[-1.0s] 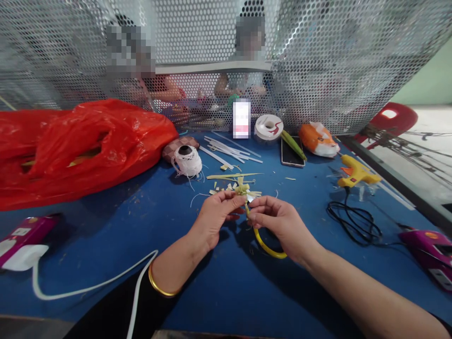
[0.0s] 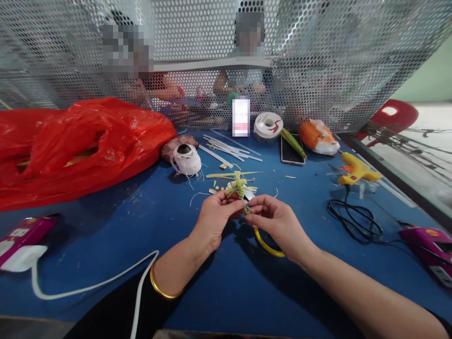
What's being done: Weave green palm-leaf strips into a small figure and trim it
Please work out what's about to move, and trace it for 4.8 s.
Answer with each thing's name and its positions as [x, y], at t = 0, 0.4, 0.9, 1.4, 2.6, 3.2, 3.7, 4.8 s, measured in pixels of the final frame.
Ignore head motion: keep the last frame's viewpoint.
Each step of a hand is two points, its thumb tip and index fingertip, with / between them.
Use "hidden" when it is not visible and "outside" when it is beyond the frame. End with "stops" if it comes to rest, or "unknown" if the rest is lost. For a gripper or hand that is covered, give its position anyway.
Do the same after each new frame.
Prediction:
left hand: [249, 201]/[242, 195] [246, 199]/[240, 195] [245, 197]/[237, 194] [249, 202]/[242, 197] [251, 202]/[247, 207] [247, 197]/[242, 203] [252, 205]/[244, 202] [253, 210]/[254, 200]
right hand: [244, 218]/[249, 206] [248, 219]/[250, 205] [248, 212]/[251, 206] [245, 209]/[246, 210] [248, 214]/[252, 214] [250, 211]/[251, 216] [254, 212]/[253, 219] [250, 204]/[249, 207]

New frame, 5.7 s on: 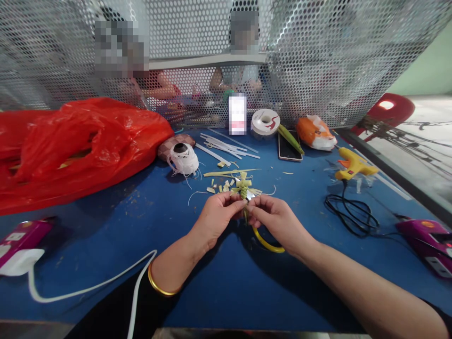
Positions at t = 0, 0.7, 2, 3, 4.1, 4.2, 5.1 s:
small woven green leaf figure: [244, 190] [238, 187] [230, 188] stops
left hand: [253, 202]/[246, 204] [249, 198]/[245, 204] [242, 196]/[240, 198] [248, 198]/[244, 200] stops

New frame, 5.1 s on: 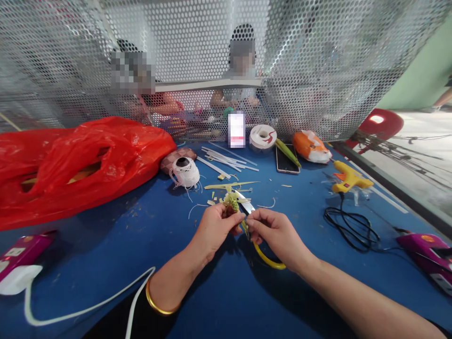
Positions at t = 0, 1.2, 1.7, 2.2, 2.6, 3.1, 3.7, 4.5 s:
small woven green leaf figure: [232, 203] [248, 212] [256, 207] [268, 196] [265, 200] [260, 202] [251, 208] [257, 210]
left hand: [246, 213]/[241, 215] [264, 235]/[252, 227] [261, 233]/[254, 233] [250, 228]/[249, 231] [263, 234]/[260, 229] [256, 222]/[249, 208] [253, 219]/[245, 204] [254, 222]/[246, 203]
right hand: [245, 219]/[248, 226] [247, 223]/[251, 205] [252, 214]/[258, 199] [263, 201]/[271, 190] [260, 203]/[268, 193] [256, 208]/[262, 196] [252, 208]/[254, 201] [255, 209]/[258, 200]

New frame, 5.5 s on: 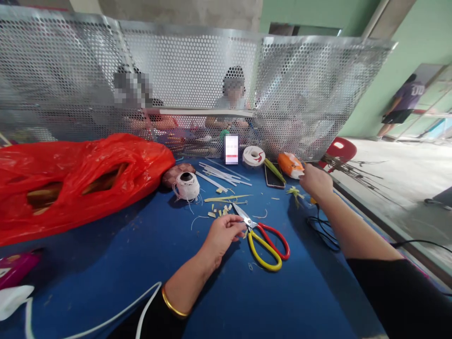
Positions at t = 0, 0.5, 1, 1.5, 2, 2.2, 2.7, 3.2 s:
scissors with red and yellow handles: [256, 232] [256, 232] [258, 232] [269, 226] [298, 216] [299, 216] [304, 213] [306, 212]
pile of green leaf trimmings: [223, 207] [223, 207] [223, 207] [226, 213] [231, 217] [232, 218] [233, 221] [229, 216]
left hand: [246, 225]/[246, 221] [221, 203]/[209, 219] [218, 247]/[216, 246] [232, 193]/[232, 186] [230, 199]/[226, 193] [234, 201]/[228, 192] [260, 204]/[248, 188] [286, 266]/[269, 223]
right hand: [302, 176]/[303, 172] [266, 232]/[266, 230] [267, 244]/[262, 231] [272, 235]/[270, 222] [289, 229]/[285, 223] [287, 221]/[285, 224] [291, 217]/[285, 207] [292, 218]/[285, 205]

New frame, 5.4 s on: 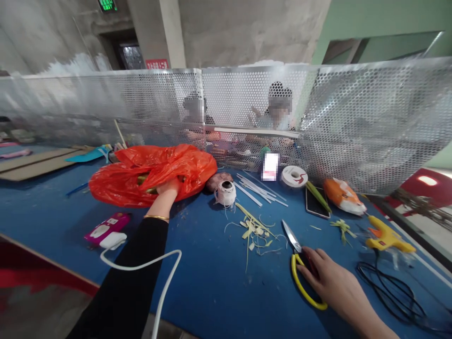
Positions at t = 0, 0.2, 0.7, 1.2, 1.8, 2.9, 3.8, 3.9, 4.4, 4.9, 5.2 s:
long folded green leaf: hidden hidden [161, 199] [206, 231] [289, 215] [292, 220] [285, 224] [285, 223] [288, 225] [288, 220] [288, 224]
left hand: [186, 174]/[181, 175] [183, 175]/[177, 177] [157, 208]/[156, 195] [209, 242]/[207, 218] [286, 233]/[280, 223] [293, 229]/[287, 228] [284, 231]/[280, 229] [284, 230]/[280, 230] [288, 235]/[279, 234] [293, 227]/[286, 233] [286, 229]/[279, 225]
right hand: [301, 262]/[301, 252] [301, 262]/[300, 252] [302, 264]/[300, 253] [302, 264]/[300, 253] [288, 214]/[288, 221] [294, 227]/[293, 222] [290, 230]/[290, 228] [290, 230]/[290, 228] [288, 229]/[288, 231] [292, 226]/[293, 230] [290, 230]/[290, 233]

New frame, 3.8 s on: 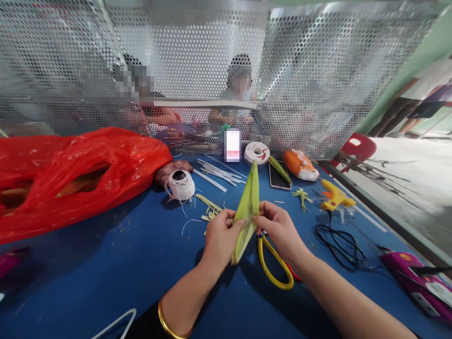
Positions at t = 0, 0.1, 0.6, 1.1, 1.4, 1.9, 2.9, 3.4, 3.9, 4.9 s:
long folded green leaf: [247, 213] [248, 212] [250, 213] [250, 208] [251, 212] [252, 209] [249, 224] [256, 219] [255, 211] [212, 204]
left hand: [247, 221]/[244, 220] [247, 220]/[243, 221] [252, 224]/[243, 226] [255, 216]/[250, 223] [249, 219]/[241, 215] [238, 213]/[241, 215] [251, 221]/[241, 221] [244, 240]/[248, 222] [244, 217]/[245, 217] [229, 210]/[221, 199]
right hand: [252, 219]/[252, 217] [253, 220]/[253, 217] [250, 219]/[251, 221] [254, 215]/[256, 219] [252, 219]/[253, 223] [254, 221]/[255, 225] [250, 225]/[246, 227] [255, 221]/[252, 223] [250, 213]/[251, 216] [246, 220]/[245, 217]

